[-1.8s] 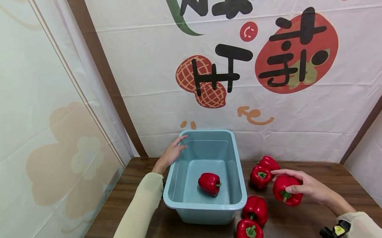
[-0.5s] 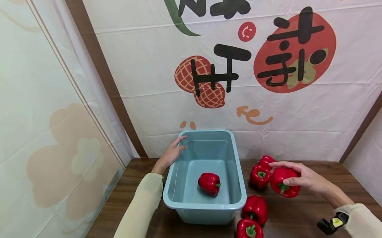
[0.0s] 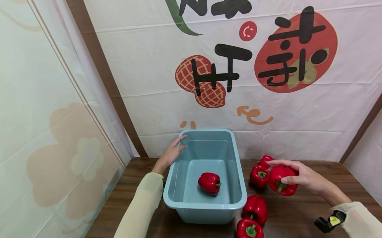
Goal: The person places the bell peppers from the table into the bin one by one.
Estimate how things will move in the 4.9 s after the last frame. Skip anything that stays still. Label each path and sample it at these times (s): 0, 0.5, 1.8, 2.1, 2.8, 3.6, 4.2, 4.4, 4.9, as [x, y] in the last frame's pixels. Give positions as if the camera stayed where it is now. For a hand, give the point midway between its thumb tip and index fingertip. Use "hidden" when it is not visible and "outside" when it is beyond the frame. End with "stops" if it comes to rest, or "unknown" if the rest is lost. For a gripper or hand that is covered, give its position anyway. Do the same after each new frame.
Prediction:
red bell pepper: [284, 180] [284, 176] [281, 169] [280, 168] [276, 164] [273, 159] [270, 156] [268, 155] [265, 154]
right hand: [267, 170] [268, 167] [264, 160] [264, 159] [261, 155] [258, 150] [254, 148] [254, 147] [250, 147]

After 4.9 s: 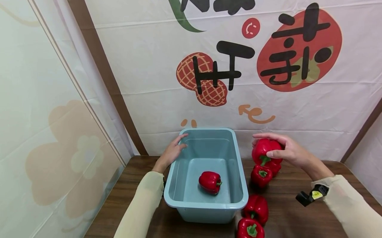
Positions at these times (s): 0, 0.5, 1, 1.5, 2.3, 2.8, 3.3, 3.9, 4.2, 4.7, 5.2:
red bell pepper: [267, 153] [262, 152] [258, 152] [251, 151] [240, 153] [233, 156] [228, 157] [221, 160] [217, 161] [218, 163] [217, 165]
right hand: [252, 146] [246, 145] [243, 145] [236, 144] [225, 146] [218, 149] [212, 152] [206, 155] [203, 158] [202, 159] [202, 162]

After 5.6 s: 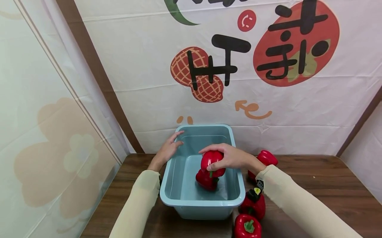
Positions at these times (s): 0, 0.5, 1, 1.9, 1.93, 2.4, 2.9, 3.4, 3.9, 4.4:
red bell pepper: [213, 164] [212, 165] [212, 167] [212, 170] [212, 170] [191, 194] stops
right hand: [197, 161] [196, 163] [196, 165] [194, 168] [194, 169] [194, 167] [196, 163] [199, 156] [220, 147] [242, 152]

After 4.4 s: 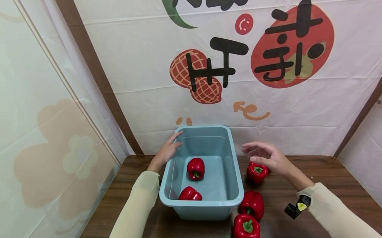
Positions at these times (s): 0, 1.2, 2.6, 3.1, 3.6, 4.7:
right hand: [240, 153] [244, 177] [236, 197] stops

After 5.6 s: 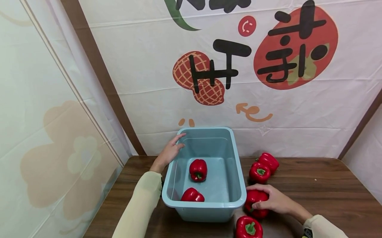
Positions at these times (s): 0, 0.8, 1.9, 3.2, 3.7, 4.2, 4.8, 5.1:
red bell pepper: [257, 203] [261, 197] [265, 190] [269, 182] [271, 179] [273, 176] [274, 174] [274, 171]
right hand: [241, 195] [245, 189] [250, 182] [254, 175] [255, 172] [257, 169] [257, 166] [258, 164]

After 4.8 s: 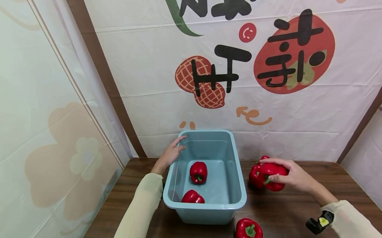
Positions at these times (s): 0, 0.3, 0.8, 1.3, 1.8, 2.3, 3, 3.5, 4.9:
red bell pepper: [273, 176] [274, 173] [273, 170] [272, 167] [270, 165] [269, 162] [265, 159] [263, 156] [249, 153]
right hand: [257, 169] [258, 166] [257, 163] [256, 160] [254, 158] [253, 155] [250, 152] [247, 149] [234, 146]

